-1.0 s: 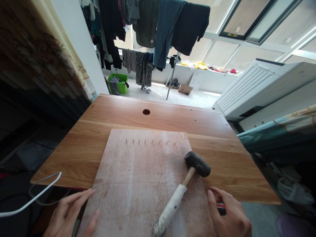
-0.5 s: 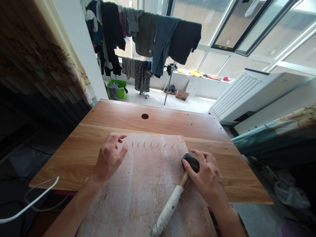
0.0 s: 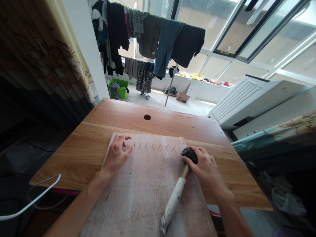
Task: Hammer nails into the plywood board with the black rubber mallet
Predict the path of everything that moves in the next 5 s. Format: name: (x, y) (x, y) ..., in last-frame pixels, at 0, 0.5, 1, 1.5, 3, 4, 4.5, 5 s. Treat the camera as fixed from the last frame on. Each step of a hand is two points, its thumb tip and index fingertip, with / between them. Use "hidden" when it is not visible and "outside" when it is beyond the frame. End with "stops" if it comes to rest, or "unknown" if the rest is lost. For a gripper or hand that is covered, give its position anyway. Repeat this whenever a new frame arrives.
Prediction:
black rubber mallet: (183, 178) (185, 171) stops
left hand: (130, 144)/(131, 140) (129, 144)/(129, 143) (127, 144)/(129, 142) (128, 144)/(128, 141) (133, 146)/(132, 146) (133, 147)/(134, 143) (134, 146)/(135, 144) (135, 146)/(136, 145)
right hand: (186, 158)/(188, 150) (175, 143)/(173, 140) (161, 143)/(158, 144) (155, 145)/(154, 146) stops

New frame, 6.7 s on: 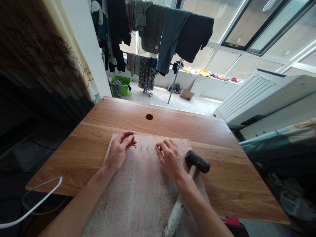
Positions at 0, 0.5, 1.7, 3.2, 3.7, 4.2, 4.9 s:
left hand: (133, 136)/(133, 135) (141, 145)/(140, 144) (141, 147)/(142, 148) (141, 141)/(140, 142) (153, 148)/(153, 146) (142, 145)/(140, 147) (140, 139)/(141, 142)
right hand: (156, 147)/(155, 149) (156, 147)/(155, 149) (157, 147)/(155, 149) (158, 146)/(155, 149) (157, 148)/(154, 150) (164, 143)/(162, 145) (162, 145)/(164, 151)

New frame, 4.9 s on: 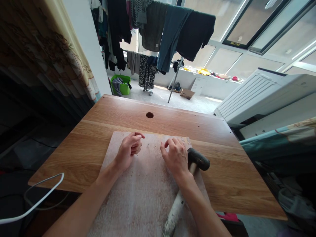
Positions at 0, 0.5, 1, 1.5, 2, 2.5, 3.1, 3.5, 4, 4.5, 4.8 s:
steel nail: hidden hidden hidden hidden hidden hidden (169, 145) (170, 146) (163, 152) hidden hidden
bunch of steel nails: hidden hidden hidden hidden (138, 146) (143, 152) (130, 153) (135, 148) (148, 160) (145, 154) (135, 156)
left hand: (140, 137)/(141, 139) (149, 147)/(149, 144) (148, 146)/(149, 145) (148, 144)/(148, 144) (142, 143)/(140, 146) (151, 142)/(146, 151) (135, 134)/(132, 140) (142, 136)/(140, 143) (157, 146)/(162, 157) (155, 146)/(149, 155) (148, 144)/(141, 145)
right hand: (163, 143)/(165, 149) (163, 143)/(164, 150) (164, 144)/(163, 147) (164, 146)/(164, 148) (164, 143)/(163, 147) (161, 148)/(157, 148) (170, 144)/(171, 145) (172, 144)/(171, 149) (167, 152)/(164, 151) (174, 148)/(173, 143) (178, 144)/(177, 140)

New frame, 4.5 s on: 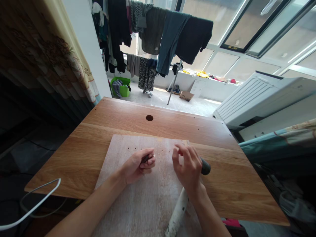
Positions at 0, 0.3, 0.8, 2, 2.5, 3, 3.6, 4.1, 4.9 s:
steel nail: hidden hidden (178, 149) (178, 150) (178, 149) (157, 156) (160, 153) (143, 161) hidden
bunch of steel nails: (146, 158) (136, 160) (137, 155) (137, 154) (140, 156) (145, 162) (141, 155) stops
left hand: (155, 149)/(149, 158) (148, 148)/(142, 149) (137, 137)/(142, 139) (138, 137)/(143, 139) (142, 138)/(149, 142) (150, 143)/(160, 149) (144, 142)/(147, 142) (142, 137)/(150, 143) (146, 142)/(146, 150)
right hand: (175, 151)/(174, 146) (178, 147)/(177, 143) (180, 148)/(179, 146) (181, 151)/(179, 146) (180, 148)/(177, 144) (162, 160)/(156, 157) (163, 157)/(159, 156) (145, 162)/(143, 165) (180, 171)/(176, 164)

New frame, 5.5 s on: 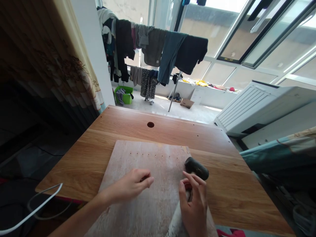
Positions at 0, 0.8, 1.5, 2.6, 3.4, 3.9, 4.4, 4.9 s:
bunch of steel nails: (144, 178) (139, 179) (135, 179) (136, 177) (134, 176) stops
left hand: (158, 179)/(147, 188) (136, 182)/(143, 189) (128, 178)/(133, 185) (124, 175)/(137, 178) (124, 167)/(137, 168) (126, 179)/(135, 181) (125, 189)/(132, 174) (128, 189)/(132, 171)

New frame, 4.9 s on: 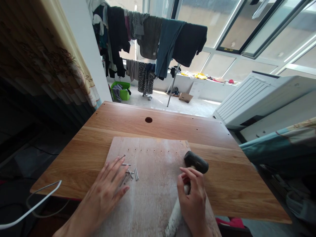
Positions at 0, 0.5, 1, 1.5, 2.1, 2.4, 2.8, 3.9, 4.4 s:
plywood board: (149, 192) (149, 192) (149, 192) (149, 192) (149, 192) (149, 192) (149, 192) (149, 190) (120, 168)
left hand: (127, 187)/(130, 169) (124, 195)/(132, 182) (130, 200)/(137, 189) (127, 192)/(130, 173) (129, 193)/(132, 174) (135, 193)/(138, 177) (134, 193)/(138, 176) unknown
right hand: (183, 177)/(181, 171) (183, 177)/(180, 170) (183, 177)/(180, 171) (183, 177)/(180, 171) (183, 177)/(180, 171) (182, 177)/(179, 172) (182, 177)/(179, 172) (197, 196)/(202, 185) (161, 178)/(164, 166)

